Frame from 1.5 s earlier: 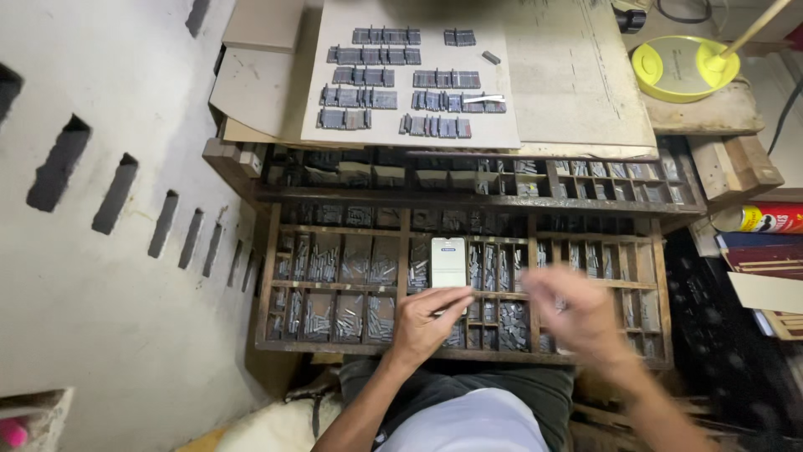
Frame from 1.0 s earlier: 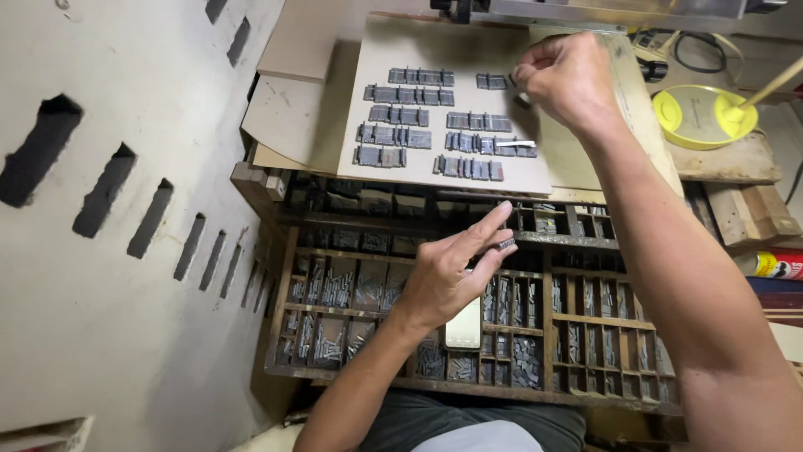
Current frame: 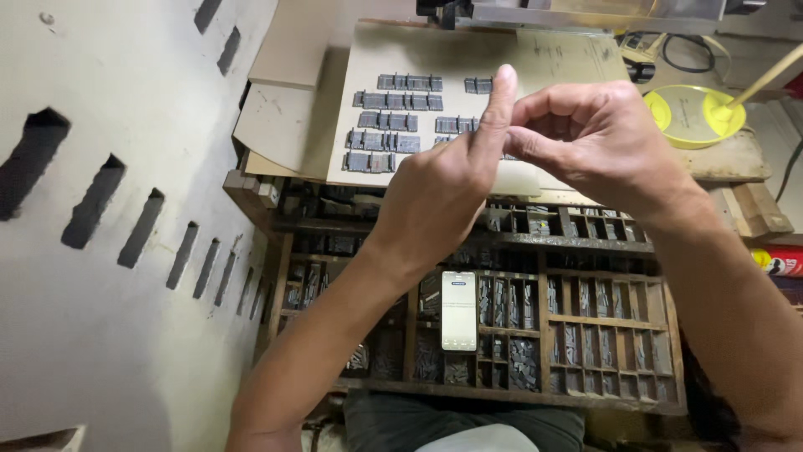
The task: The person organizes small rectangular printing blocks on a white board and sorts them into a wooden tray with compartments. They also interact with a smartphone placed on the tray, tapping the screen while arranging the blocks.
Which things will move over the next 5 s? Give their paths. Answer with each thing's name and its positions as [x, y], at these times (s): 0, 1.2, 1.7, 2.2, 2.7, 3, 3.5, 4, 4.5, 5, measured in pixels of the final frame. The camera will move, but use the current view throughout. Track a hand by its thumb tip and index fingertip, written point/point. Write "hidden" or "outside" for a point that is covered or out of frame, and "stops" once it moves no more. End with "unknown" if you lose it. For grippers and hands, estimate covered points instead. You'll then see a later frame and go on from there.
short line of metal type blocks: [511, 141] [510, 75] [506, 81] [493, 76] [502, 75] [501, 74] [505, 74] [504, 76] [500, 74] [497, 73]
left hand: [489, 137]/[509, 82] [460, 75]/[463, 83] [453, 81]/[461, 84] [452, 80]/[460, 88] [450, 82]/[460, 88] [452, 85]/[461, 89] [440, 82]/[455, 77] [448, 86]/[473, 64] [456, 84]/[474, 66] [459, 80]/[475, 58]
right hand: [502, 144]/[494, 129] [513, 82]/[520, 87] [506, 90]/[505, 73] [498, 81]/[493, 67] [508, 82]/[506, 70] [503, 85]/[503, 67] [527, 74]/[515, 58] [510, 83]/[497, 55] [501, 81]/[488, 60] [502, 76]/[485, 62]

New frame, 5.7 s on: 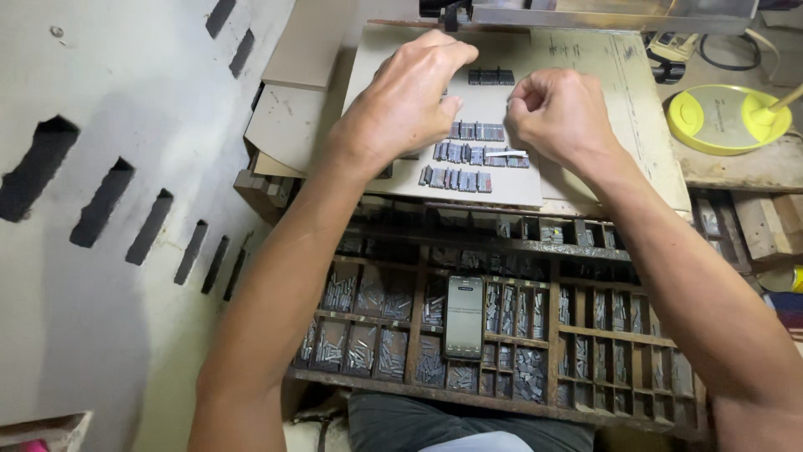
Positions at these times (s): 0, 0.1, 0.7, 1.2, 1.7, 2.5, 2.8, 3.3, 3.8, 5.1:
small dark metal spacer: hidden hidden hidden hidden [532, 383] [562, 99] [517, 70] hidden hidden hidden
left hand: [447, 97]/[471, 51] [443, 105]/[463, 60] [352, 268]/[346, 266] [409, 337]/[408, 339] [492, 320]/[471, 264] [479, 314]/[452, 262] [407, 336]/[389, 304] [401, 333]/[390, 310] [400, 333]/[394, 313] [448, 344]/[432, 313]
right hand: [524, 107]/[509, 120] [525, 108]/[509, 116] [588, 269]/[584, 283] [534, 378]/[536, 375] [534, 390]/[538, 385] [569, 100]/[567, 100] [518, 65]/[514, 63] unknown

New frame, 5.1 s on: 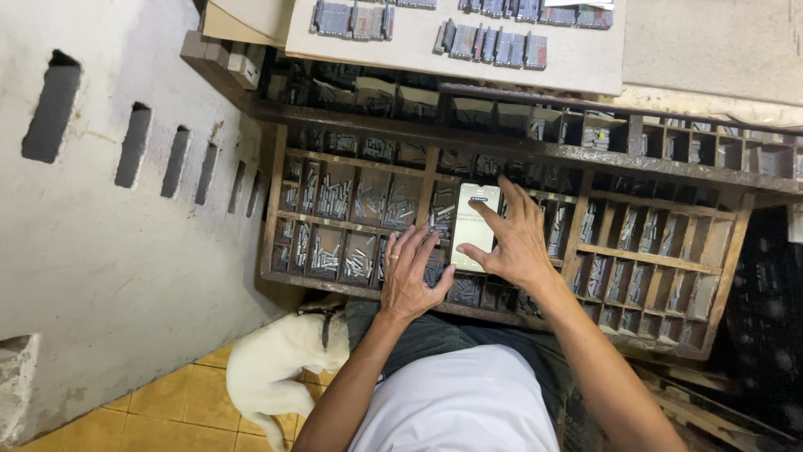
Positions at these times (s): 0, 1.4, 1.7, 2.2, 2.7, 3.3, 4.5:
right hand: [458, 248]/[471, 203] [475, 277]/[485, 243] [479, 270]/[488, 243] [470, 243]/[479, 218] [478, 248]/[490, 219] [475, 250]/[487, 221] [527, 270]/[538, 251]

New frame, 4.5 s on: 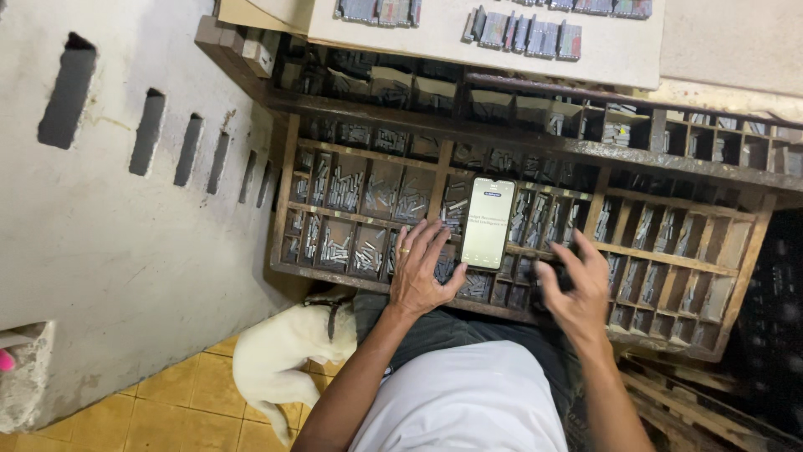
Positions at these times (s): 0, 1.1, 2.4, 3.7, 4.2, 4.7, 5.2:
smartphone: [487, 223] [487, 223] [595, 166] [541, 253] stops
dark wooden compartment tray with paper liners: [529, 117] [539, 117] [538, 112] [549, 140] [536, 183] stops
left hand: [465, 264]/[449, 230] [368, 87]/[362, 87] [364, 82]/[347, 95] [363, 165]/[346, 170] [348, 256]/[342, 272] [359, 266]/[370, 278] [507, 333]/[495, 303]
right hand: [540, 263]/[552, 245] [737, 152]/[700, 159] [574, 226]/[654, 166] [720, 213]/[711, 216] [666, 306]/[672, 307] [681, 317]/[658, 310] [558, 336]/[581, 302]

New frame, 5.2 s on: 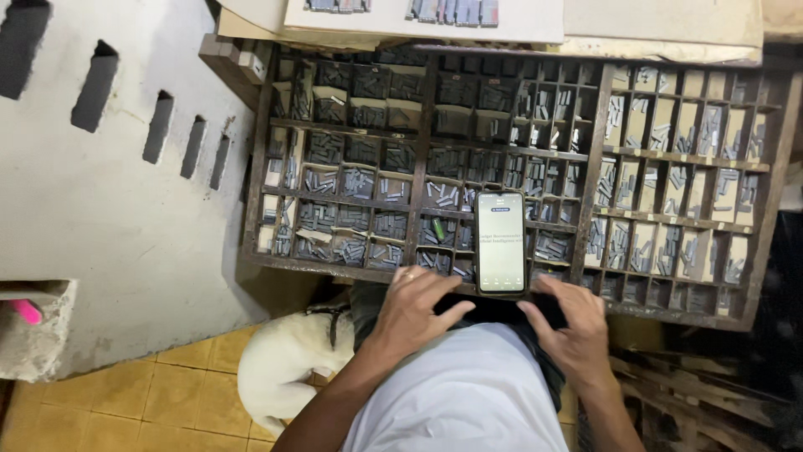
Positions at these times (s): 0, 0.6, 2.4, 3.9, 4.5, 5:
small metal type piece: hidden hidden hidden [484, 275] [498, 273] [553, 271]
left hand: [472, 308]/[461, 281] [281, 232]/[274, 222] [323, 181]/[320, 174] [475, 266]/[480, 260] [486, 274]/[490, 262] [503, 279]/[513, 264]
right hand: [521, 311]/[539, 280] [681, 315]/[695, 309] [679, 277]/[699, 263] [492, 287]/[492, 276] [513, 280]/[513, 270] [563, 282]/[561, 276]

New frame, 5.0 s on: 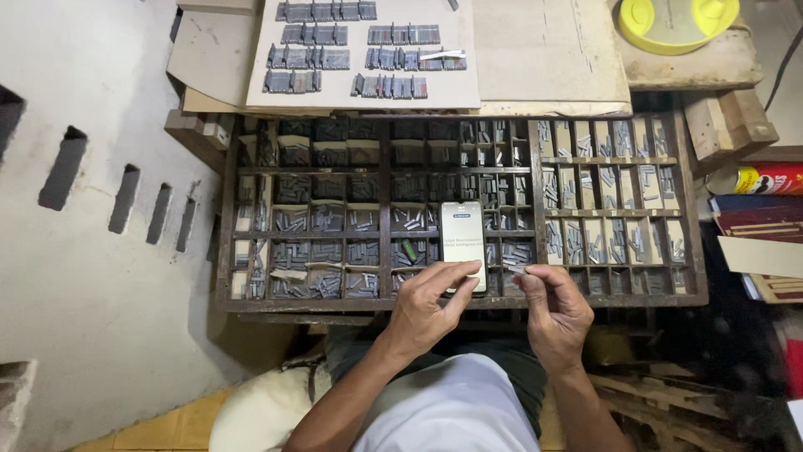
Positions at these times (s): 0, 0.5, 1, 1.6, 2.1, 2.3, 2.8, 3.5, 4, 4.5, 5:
small metal type piece: [518, 270] [517, 288] [434, 269] hidden hidden hidden hidden hidden hidden hidden hidden
small metal type piece: hidden hidden hidden hidden hidden hidden [613, 206] [511, 275] [505, 288] hidden hidden
left hand: [475, 281]/[480, 264] [510, 297]/[516, 281] [428, 275]/[426, 259] [414, 258]/[414, 248] [414, 260]/[414, 249] [416, 261]/[416, 250] [428, 271]/[423, 255] [497, 285]/[506, 264] [500, 298]/[503, 275] [465, 273]/[459, 252] [472, 270]/[461, 246]
right hand: [528, 277]/[525, 273] [521, 296]/[516, 289] [625, 234]/[621, 220] [647, 150]/[648, 148] [651, 144]/[647, 136] [651, 141]/[649, 147] [618, 185]/[624, 168] [517, 282]/[520, 268] [516, 296]/[504, 289] [642, 160]/[639, 128] [653, 141]/[648, 127]

